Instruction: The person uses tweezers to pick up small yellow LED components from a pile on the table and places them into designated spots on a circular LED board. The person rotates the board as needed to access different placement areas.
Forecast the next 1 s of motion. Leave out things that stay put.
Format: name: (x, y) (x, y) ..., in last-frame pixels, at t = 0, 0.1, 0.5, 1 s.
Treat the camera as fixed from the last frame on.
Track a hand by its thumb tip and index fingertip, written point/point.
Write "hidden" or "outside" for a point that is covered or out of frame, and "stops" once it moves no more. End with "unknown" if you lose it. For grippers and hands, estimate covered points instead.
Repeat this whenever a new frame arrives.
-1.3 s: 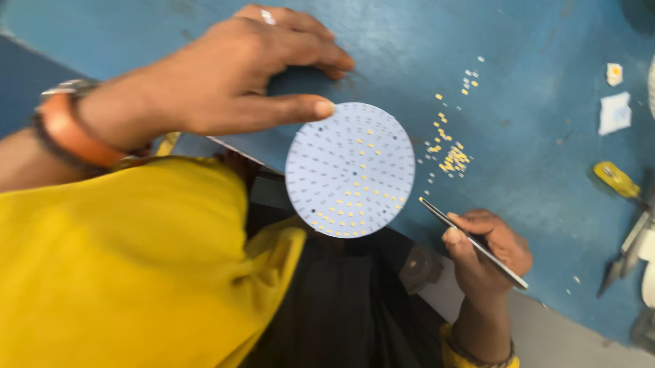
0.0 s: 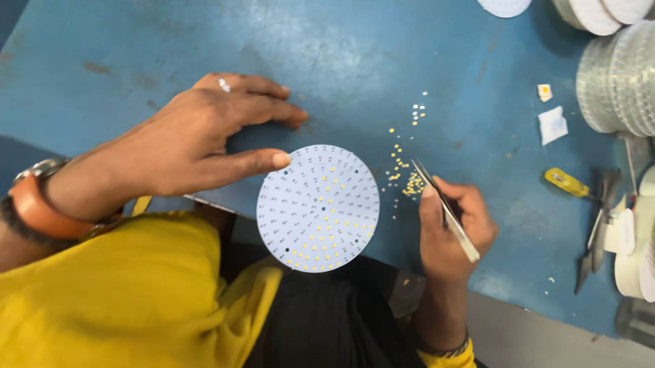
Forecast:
metal tweezers: (446, 212) (440, 206) (423, 200) (348, 246)
small yellow LED chip: (393, 155) (393, 155) (393, 153) (306, 193)
left hand: (282, 171)/(299, 119) (284, 171)/(299, 120) (284, 171)/(297, 119) (271, 172)/(284, 122)
right hand: (424, 190)/(431, 186) (423, 183)/(430, 178) (405, 182)/(414, 177) (329, 228)/(338, 222)

